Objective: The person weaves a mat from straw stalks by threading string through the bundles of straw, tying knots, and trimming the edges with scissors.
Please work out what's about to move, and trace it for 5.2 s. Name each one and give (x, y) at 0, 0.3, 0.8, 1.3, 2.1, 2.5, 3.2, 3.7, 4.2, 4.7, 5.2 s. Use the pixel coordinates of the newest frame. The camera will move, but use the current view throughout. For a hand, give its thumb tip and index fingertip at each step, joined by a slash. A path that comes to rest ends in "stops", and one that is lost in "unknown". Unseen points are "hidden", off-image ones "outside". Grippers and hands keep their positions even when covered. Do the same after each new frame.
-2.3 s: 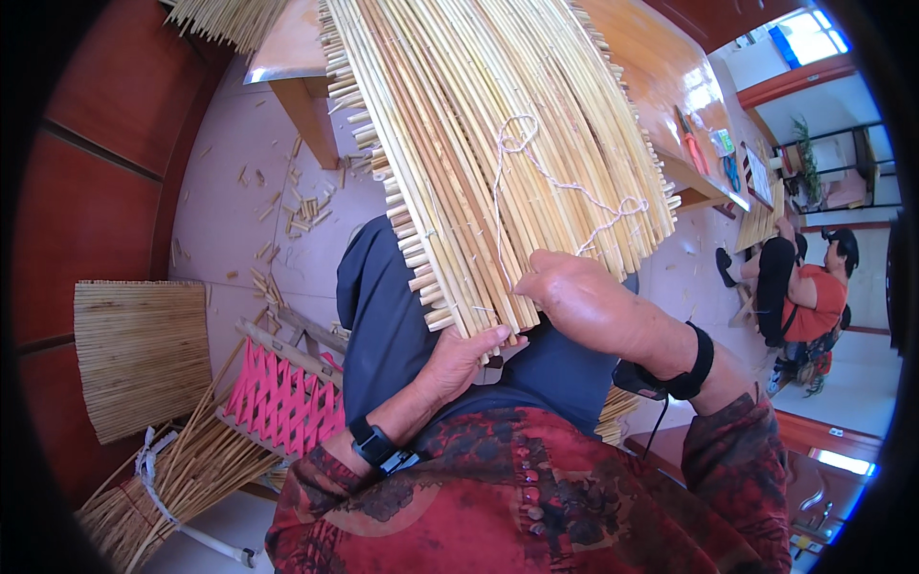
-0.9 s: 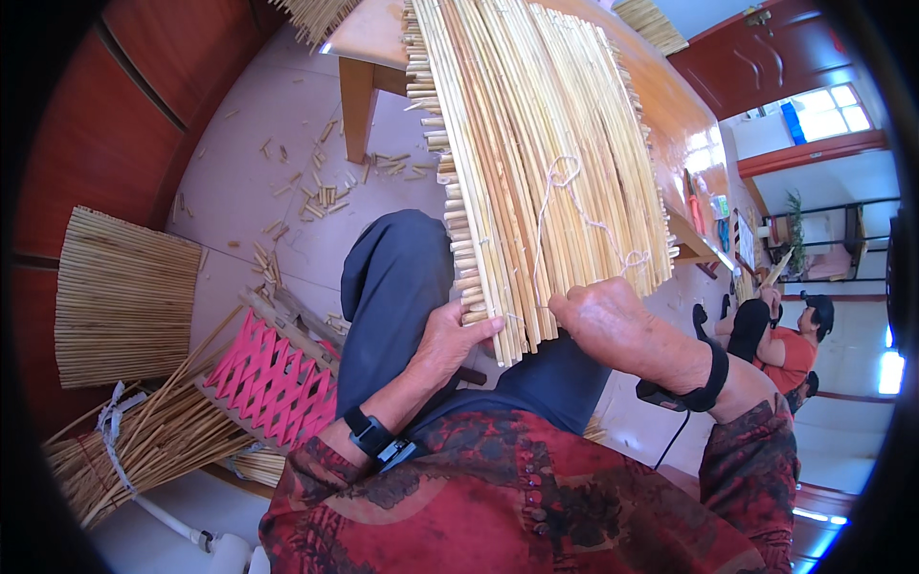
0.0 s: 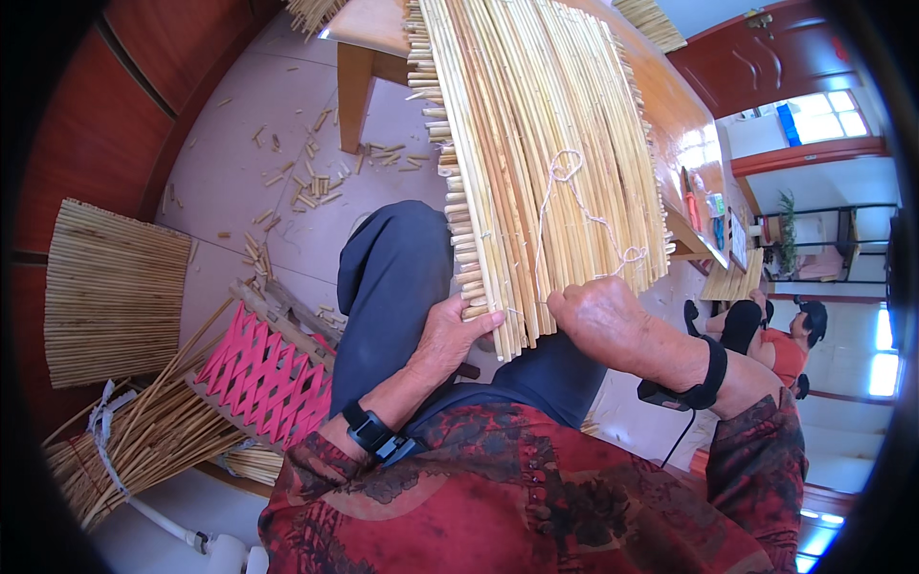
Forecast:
woven straw mat: (534, 161) (533, 162) (535, 166) (537, 164) (616, 175) (806, 191) (821, 224) (824, 237) (833, 281) (617, 210) (497, 191)
pale pink string with needle: (574, 195) (575, 195) (574, 194) (581, 195) (666, 249) hidden hidden hidden hidden (665, 298) (610, 302)
left hand: (502, 315)/(498, 301) (502, 317)/(499, 303) (500, 320)/(498, 306) (500, 317)/(498, 299) (544, 305)/(555, 308) (795, 266)/(778, 245) (669, 306)/(669, 293) (673, 340)/(682, 312) (794, 355)/(821, 309) (528, 373)/(545, 319) (468, 369)/(467, 337)
right hand: (568, 316)/(573, 313) (568, 317)/(572, 313) (564, 319)/(568, 315) (553, 315)/(559, 310) (594, 372)/(621, 338) (828, 309)/(842, 288) (856, 355)/(849, 335) (848, 361)/(843, 339) (812, 394)/(820, 369) (613, 362)/(622, 351) (552, 371)/(551, 361)

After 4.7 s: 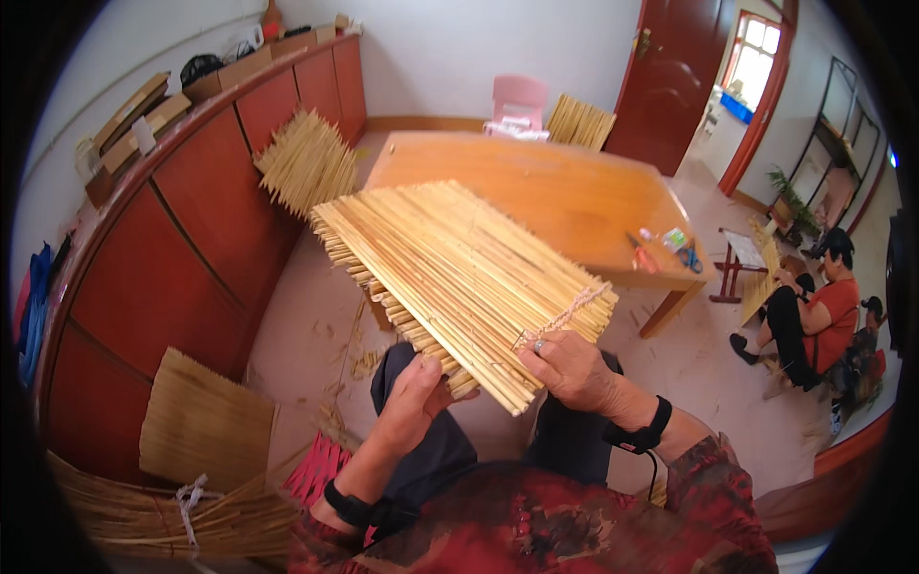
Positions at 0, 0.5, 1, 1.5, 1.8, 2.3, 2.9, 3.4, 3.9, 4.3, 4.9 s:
woven straw mat: (459, 273) (447, 304) (447, 304) (446, 302) (448, 301) (451, 299) (451, 306) (449, 301) (450, 306) (449, 307) (460, 305)
pale pink string with needle: (567, 313) (552, 342) (551, 345) (555, 346) (556, 347) (558, 347) (556, 356) (557, 352) (558, 355) (561, 354) (551, 350)
left hand: (434, 357)/(462, 346) (466, 421)/(469, 407) (477, 422)/(483, 407) (479, 424)/(483, 409) (480, 425)/(484, 409) (480, 427)/(483, 411) (483, 429)/(483, 411) (482, 425)/(484, 409) (484, 429)/(485, 409) (482, 427)/(482, 408) (464, 417)/(470, 404)
right hand: (541, 368)/(526, 351) (522, 403)/(516, 395) (504, 413)/(505, 407) (510, 415)/(510, 409) (511, 414)/(510, 408) (511, 415)/(510, 409) (507, 418)/(505, 410) (503, 418)/(503, 410) (505, 419)/(504, 410) (500, 417)/(499, 409) (548, 425)/(551, 420)

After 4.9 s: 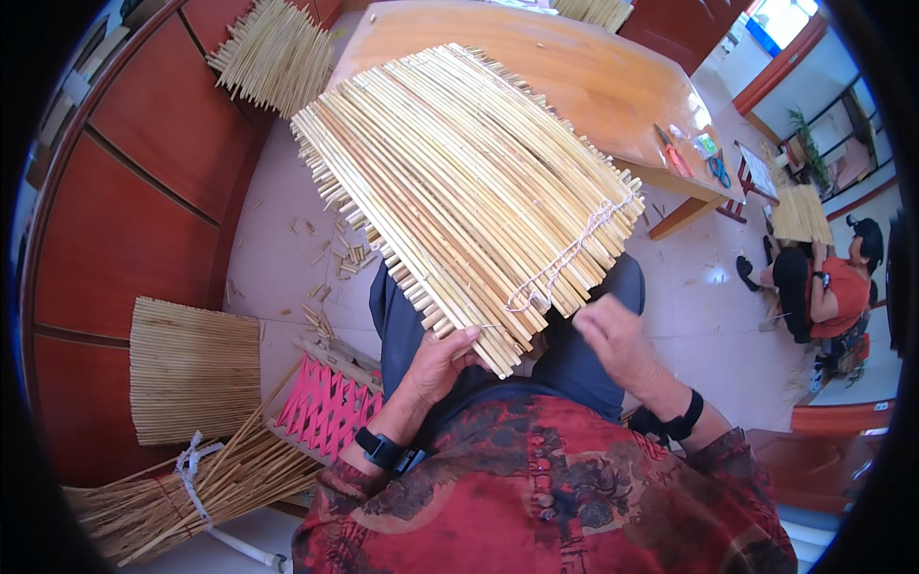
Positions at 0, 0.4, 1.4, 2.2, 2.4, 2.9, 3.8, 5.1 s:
woven straw mat: (462, 189) (490, 195) (501, 180) (531, 172) (595, 89) (430, 8) (495, 165) (462, 179)
orange-handled pliers: (672, 152) (672, 152) (672, 152) (672, 152) (672, 152) (672, 152) (672, 152) (671, 184)
left hand: (472, 331)/(477, 312) (474, 334)/(474, 310) (433, 334)/(452, 334) (463, 273)/(486, 235) (482, 213)/(470, 151) (226, 138)/(228, 107) (455, 297)/(465, 284) (509, 378)/(511, 370)
right hand: (571, 341)/(573, 335) (512, 326)/(510, 301) (527, 306)/(524, 281) (572, 250)/(561, 229) (647, 187)/(639, 118) (573, 233)/(548, 232) (677, 224)/(675, 218) (684, 191)/(675, 187)

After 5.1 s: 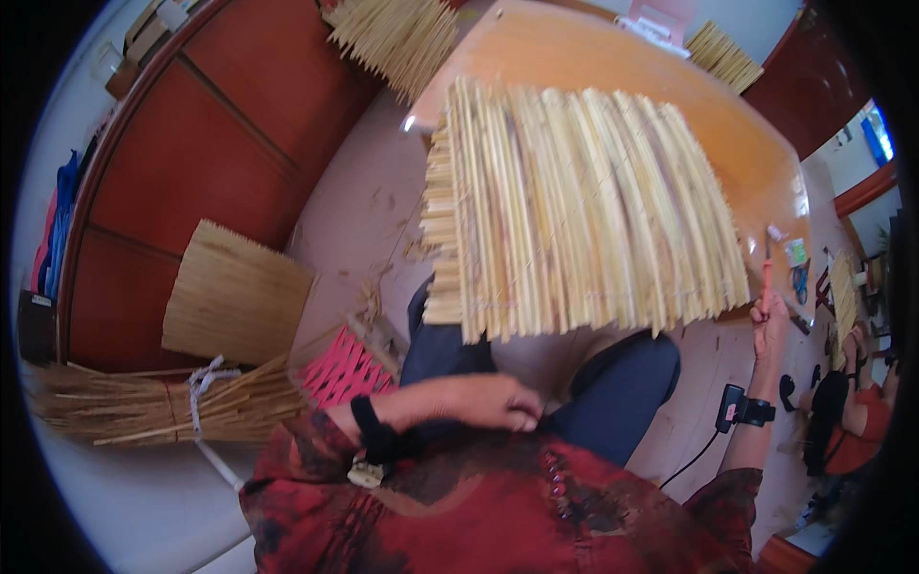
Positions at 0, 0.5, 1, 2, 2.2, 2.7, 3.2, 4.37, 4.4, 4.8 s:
woven straw mat: (574, 212) (574, 212) (574, 212) (574, 212) (574, 212) (574, 212) (574, 212) (579, 189) (580, 190) (587, 194)
orange-handled pliers: (767, 276) (655, 343) (596, 337) (593, 350) (609, 348) (542, 331) (523, 323) (532, 292) stops
left hand: (538, 414)/(544, 404) (337, 110)/(358, 102) (496, 338)/(502, 330) (153, 217)/(170, 209) (373, 318)/(392, 323) (534, 347)/(550, 344) (534, 343)/(547, 345) (501, 332)/(509, 305) (500, 332)/(509, 303) (495, 326)/(505, 300)
right hand: (776, 288)/(769, 280) (663, 354)/(650, 344) (613, 344)/(606, 345) (615, 353)/(605, 351) (607, 354)/(603, 350) (569, 342)/(570, 336) (559, 332)/(564, 323) (556, 317)/(560, 293) (554, 315)/(559, 294) (546, 311)/(551, 292)

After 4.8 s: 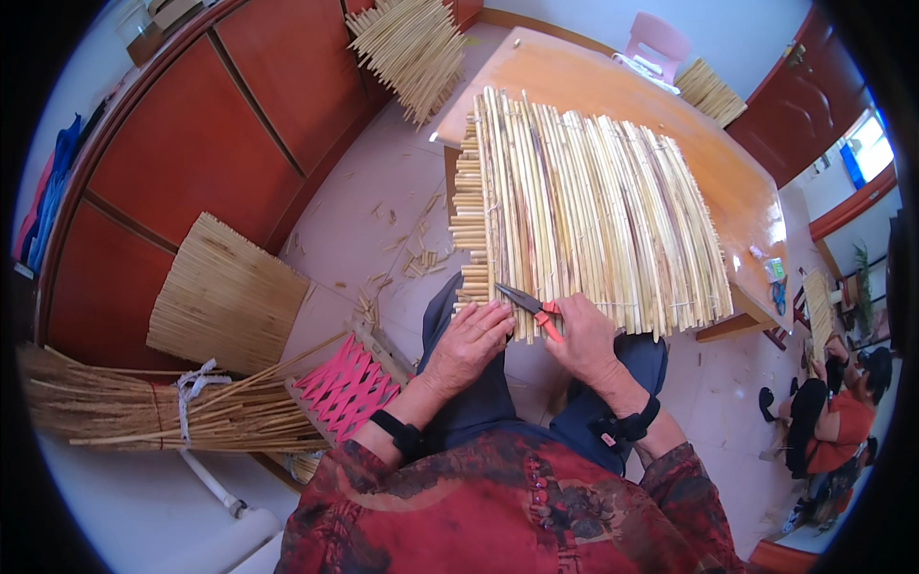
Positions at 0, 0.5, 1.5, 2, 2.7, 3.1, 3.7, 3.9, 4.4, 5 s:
pale pink string with needle: hidden hidden hidden hidden hidden hidden (514, 242) (523, 260) hidden hidden
orange-handled pliers: (537, 309) (532, 304) (526, 290) (521, 289) (518, 288) (516, 289) (553, 243) (558, 271) (687, 243) (728, 245)
left hand: (500, 341)/(512, 315) (495, 340)/(508, 312) (500, 342)/(514, 319) (500, 346)/(513, 322) (500, 346)/(514, 322) (497, 342)/(511, 320) (492, 329)/(500, 305) (501, 288)/(498, 257) (477, 301)/(485, 307) (476, 327)/(488, 317)
right hand: (550, 325)/(555, 308) (552, 324)/(555, 303) (550, 309)/(550, 287) (545, 308)/(542, 284) (542, 309)/(542, 287) (544, 309)/(541, 283) (574, 272)/(573, 248) (575, 301)/(570, 272) (672, 264)/(673, 246) (721, 254)/(730, 254)

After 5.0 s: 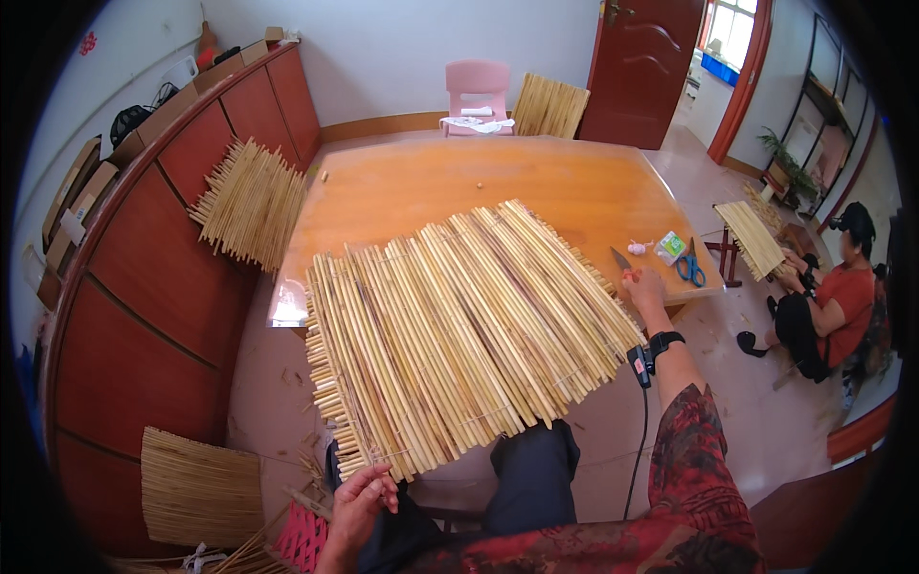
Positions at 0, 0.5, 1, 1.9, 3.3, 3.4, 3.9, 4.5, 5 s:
pale pink string with needle: hidden hidden (404, 473) (426, 431) (492, 296) (514, 276) (465, 380) (483, 402) (430, 418)
left hand: (376, 481)/(386, 468) (404, 479)/(423, 469) (419, 510)/(436, 491) (373, 435)/(369, 419) (409, 450)/(409, 433) (414, 451)/(414, 434) (409, 474)/(428, 469) (407, 464)/(380, 427) (411, 454)/(392, 414)
right hand: (628, 282)/(639, 275) (536, 379)/(530, 363) (410, 478)/(407, 477) (436, 392)/(434, 381) (581, 96)/(571, 104) (560, 176)/(559, 182) (413, 434)/(409, 428) (408, 457)/(415, 461) (355, 464)/(368, 472)

